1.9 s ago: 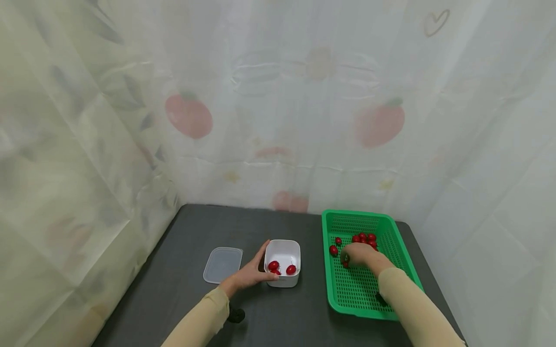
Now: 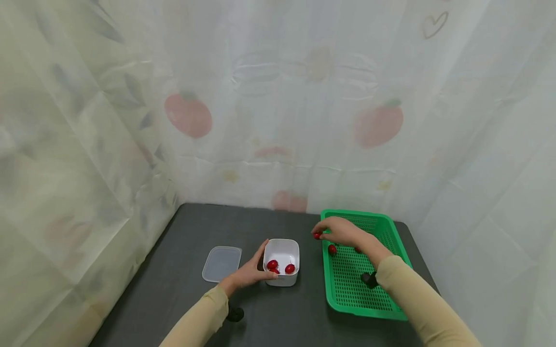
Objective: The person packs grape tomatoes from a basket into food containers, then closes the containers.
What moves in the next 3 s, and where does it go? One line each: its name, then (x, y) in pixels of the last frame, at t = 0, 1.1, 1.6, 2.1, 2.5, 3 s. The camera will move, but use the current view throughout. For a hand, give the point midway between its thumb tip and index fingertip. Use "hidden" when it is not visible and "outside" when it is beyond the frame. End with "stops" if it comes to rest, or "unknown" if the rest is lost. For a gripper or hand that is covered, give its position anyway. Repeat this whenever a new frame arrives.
small red grape tomato: (317, 235) (284, 245) (278, 255) (278, 261) (281, 265) (281, 265)
right hand: (310, 238) (277, 247) (272, 256) (272, 265) (273, 266) (273, 259)

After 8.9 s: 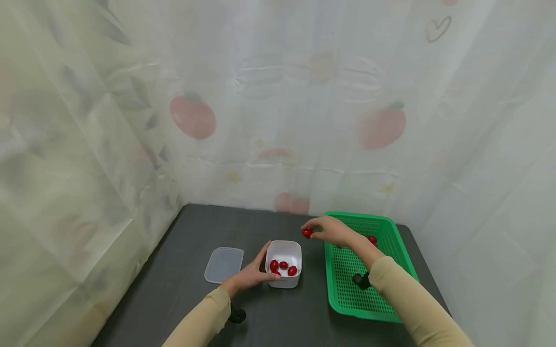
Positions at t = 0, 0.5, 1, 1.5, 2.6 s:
red grape tomato: (307, 232) (292, 244) (286, 254) (284, 259) (282, 273)
right hand: (300, 234) (285, 246) (279, 255) (277, 261) (288, 254)

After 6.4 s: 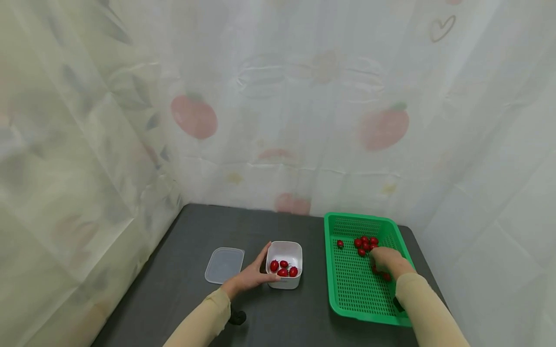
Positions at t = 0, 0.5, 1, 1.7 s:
red grape tomato: (375, 270) (369, 268) (368, 269) (347, 243)
right hand: (372, 270) (363, 269) (365, 271) (341, 244)

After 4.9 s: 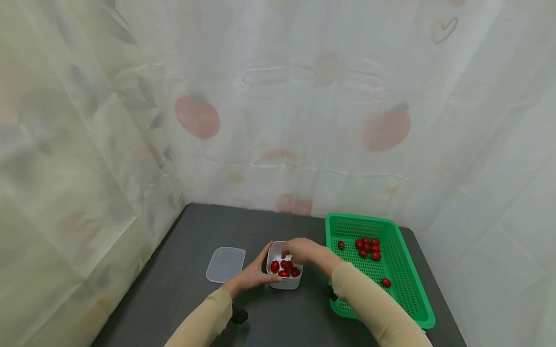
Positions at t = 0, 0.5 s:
right hand: (282, 262) (290, 250)

